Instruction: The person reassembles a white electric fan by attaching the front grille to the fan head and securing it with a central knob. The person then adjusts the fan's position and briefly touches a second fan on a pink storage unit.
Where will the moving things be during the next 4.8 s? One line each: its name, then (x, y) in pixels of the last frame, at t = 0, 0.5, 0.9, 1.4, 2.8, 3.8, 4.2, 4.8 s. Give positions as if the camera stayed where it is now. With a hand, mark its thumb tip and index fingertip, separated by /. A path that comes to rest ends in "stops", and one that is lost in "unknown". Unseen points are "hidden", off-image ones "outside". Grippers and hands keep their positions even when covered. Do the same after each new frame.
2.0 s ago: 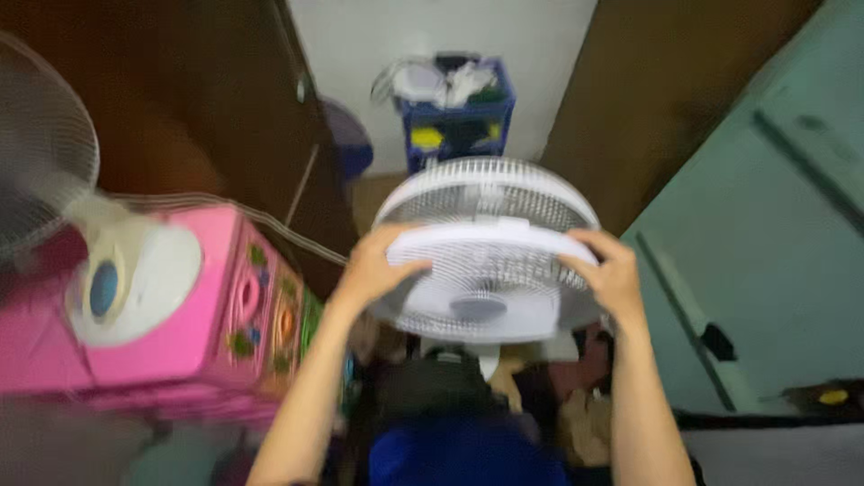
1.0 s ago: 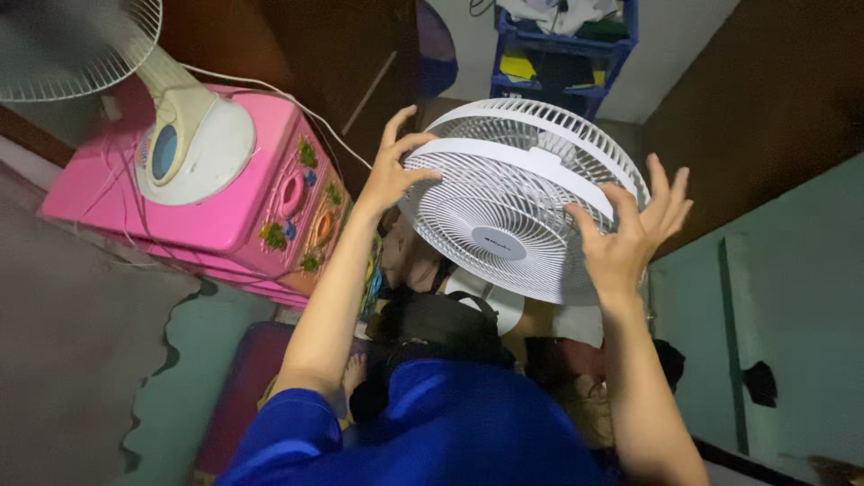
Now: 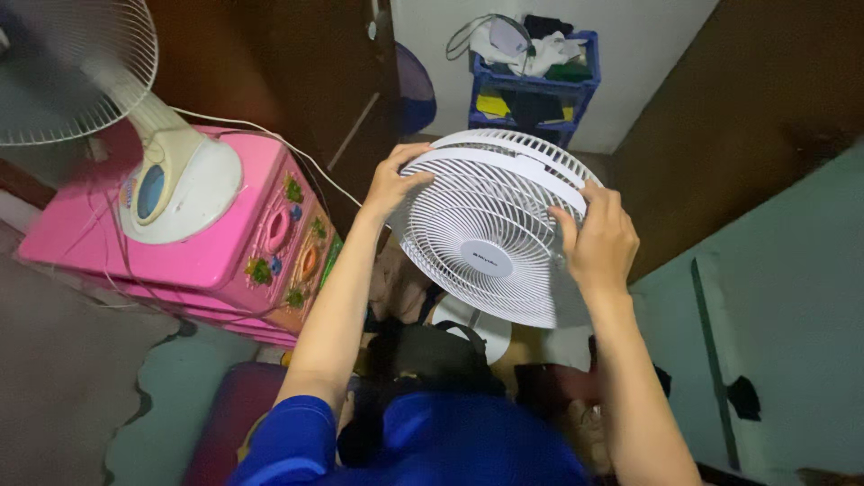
white round front fan grille: (494, 238) (506, 244) (506, 241) (500, 238) (504, 235) (501, 258) (505, 252) (507, 239)
white pedestal fan: (513, 175) (528, 189) (528, 189) (516, 185) (520, 180) (518, 198) stops
left hand: (431, 180)/(429, 151) (423, 187)/(425, 160) (423, 181)/(422, 156) (422, 178)/(420, 154) (428, 182)/(425, 155) (418, 203)/(413, 174) (419, 196)/(416, 170) (426, 173)/(423, 149)
right hand: (549, 209)/(581, 190) (601, 292)/(621, 273) (600, 289)/(630, 272) (599, 286)/(629, 269) (590, 248)/(629, 234) (581, 280)/(620, 268) (607, 256)/(628, 231) (602, 233)/(625, 213)

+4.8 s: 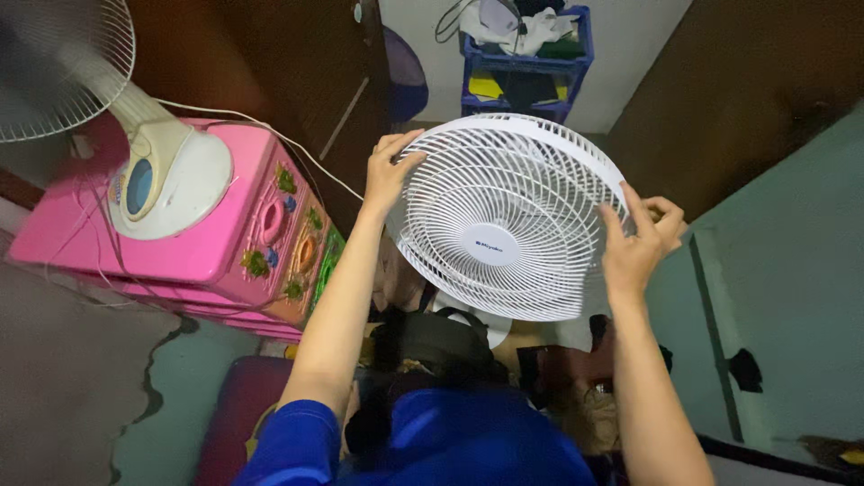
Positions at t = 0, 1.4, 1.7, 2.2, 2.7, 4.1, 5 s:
white round front fan grille: (506, 221) (512, 227) (506, 232) (508, 235) (488, 270) (523, 233) (518, 232)
white pedestal fan: (516, 180) (523, 185) (516, 186) (516, 181) (518, 201) stops
left hand: (423, 159)/(419, 135) (402, 251)/(428, 243) (399, 248)/(425, 241) (396, 251)/(419, 241) (360, 260)/(369, 251) (529, 121)/(533, 101) (520, 162)/(521, 135)
right hand: (601, 212)/(624, 190) (565, 296)/(575, 280) (555, 299)/(563, 297) (564, 290)/(603, 274) (580, 309)/(603, 299) (652, 257)/(650, 241) (625, 272)/(627, 262)

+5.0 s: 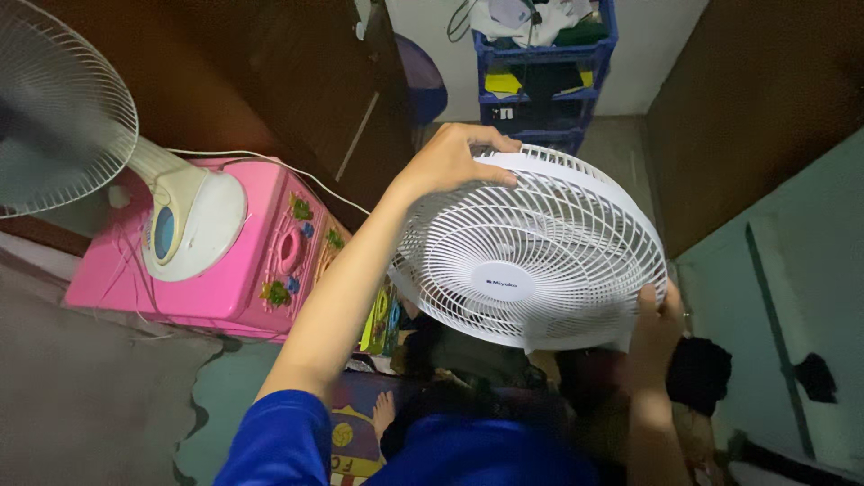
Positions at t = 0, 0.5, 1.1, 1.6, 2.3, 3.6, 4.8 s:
white round front fan grille: (521, 254) (522, 242) (510, 236) (513, 236) (505, 244) (485, 238) (490, 236)
white pedestal fan: (532, 215) (532, 210) (517, 195) (520, 194) (512, 201) (492, 198) (492, 191)
left hand: (511, 185)/(512, 154) (515, 194)/(514, 159) (496, 212)/(498, 175) (496, 212)/(500, 173) (501, 202)/(495, 174) (499, 196)/(496, 162) (496, 214)/(500, 186)
right hand: (646, 286)/(650, 273) (537, 200)/(544, 172) (523, 208)/(522, 184) (525, 213)/(525, 190) (529, 198)/(530, 174) (532, 194)/(528, 170) (531, 215)/(538, 198)

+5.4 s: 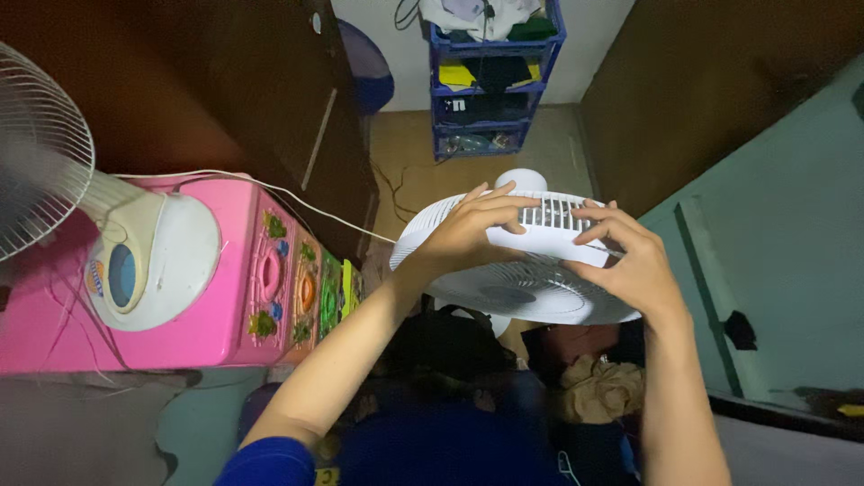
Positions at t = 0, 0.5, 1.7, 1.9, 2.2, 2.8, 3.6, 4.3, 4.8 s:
white round front fan grille: (521, 275) (522, 275) (534, 281) (536, 285) (536, 268) (535, 269) (530, 256) (521, 253) (529, 256)
white pedestal fan: (521, 231) (525, 230) (537, 244) (537, 246) (536, 230) (532, 232) (528, 220) (519, 215) (527, 218)
left hand: (518, 262)/(513, 236) (525, 248)/(528, 185) (442, 246)/(435, 208) (445, 245)/(436, 213) (443, 244)/(431, 215) (429, 252)/(423, 218) (411, 296)/(426, 277) (444, 297)/(456, 284) (445, 288)/(453, 274)
right hand: (568, 261)/(580, 243) (570, 241)/(580, 217) (612, 265)/(645, 222) (627, 277)/(662, 233) (633, 306)/(638, 293) (594, 320)/(597, 295) (591, 318)/(596, 303) (586, 309)/(590, 299) (590, 316)/(594, 297)

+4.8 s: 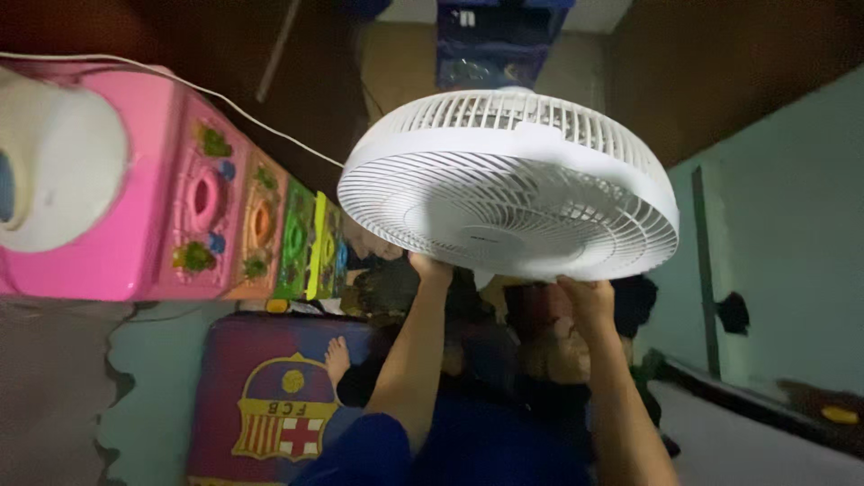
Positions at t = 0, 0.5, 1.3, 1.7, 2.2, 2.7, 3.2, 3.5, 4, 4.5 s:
white round front fan grille: (506, 207) (491, 209) (485, 204) (499, 203) (490, 216) (511, 244) (498, 242) (501, 214) stops
white pedestal fan: (510, 162) (497, 166) (499, 164) (507, 162) (501, 171) (526, 195) (505, 194) (508, 169) stops
left hand: (409, 231)/(422, 217) (329, 183)/(356, 169) (369, 209)/(390, 196) (408, 233)/(425, 214) (344, 229)/(371, 208) (472, 103)/(483, 86) (353, 90)/(401, 95) (335, 119)/(377, 121) (331, 128)/(377, 128) (333, 139)/(383, 137)
right hand: (561, 280)/(569, 260) (652, 267)/(623, 229) (580, 261)/(555, 248) (564, 254)/(542, 242) (645, 269)/(617, 248) (610, 193)/(630, 145) (621, 228)/(651, 166) (652, 252)/(664, 193) (709, 253)/(671, 207) (669, 244)/(638, 222)

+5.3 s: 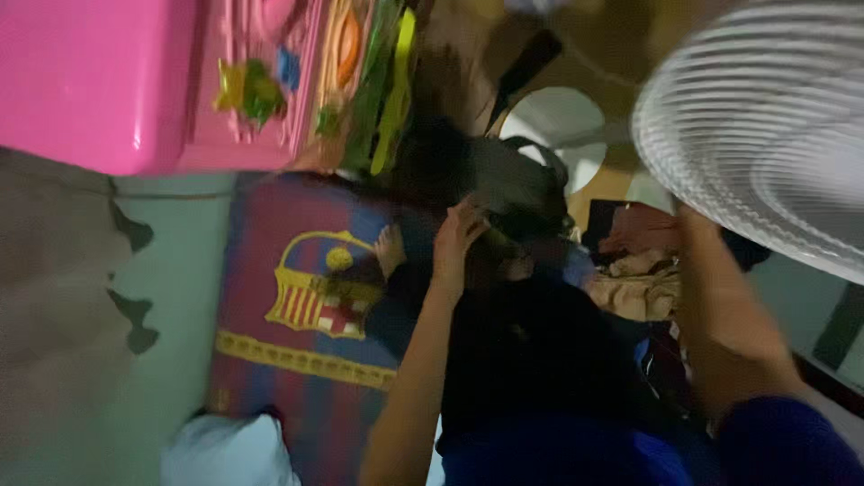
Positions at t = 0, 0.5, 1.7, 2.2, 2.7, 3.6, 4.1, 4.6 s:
white round front fan grille: (783, 146) hidden hidden hidden hidden (740, 151) (740, 151) (649, 55)
white pedestal fan: (769, 135) (602, 148) (591, 128) (597, 130) (597, 137) (706, 125) (706, 125) outside
left hand: (455, 201)/(475, 190) (463, 219)/(485, 202) (470, 229)/(488, 221) (469, 231)/(486, 225) (471, 232)/(488, 225) (487, 222)/(510, 215) (420, 179)/(452, 186) outside
right hand: (653, 182)/(677, 174) (642, 179)/(662, 167) (633, 155)/(649, 141) (648, 166)/(663, 153) (638, 160)/(652, 148) (638, 200)/(651, 189) (649, 255)/(644, 250) outside

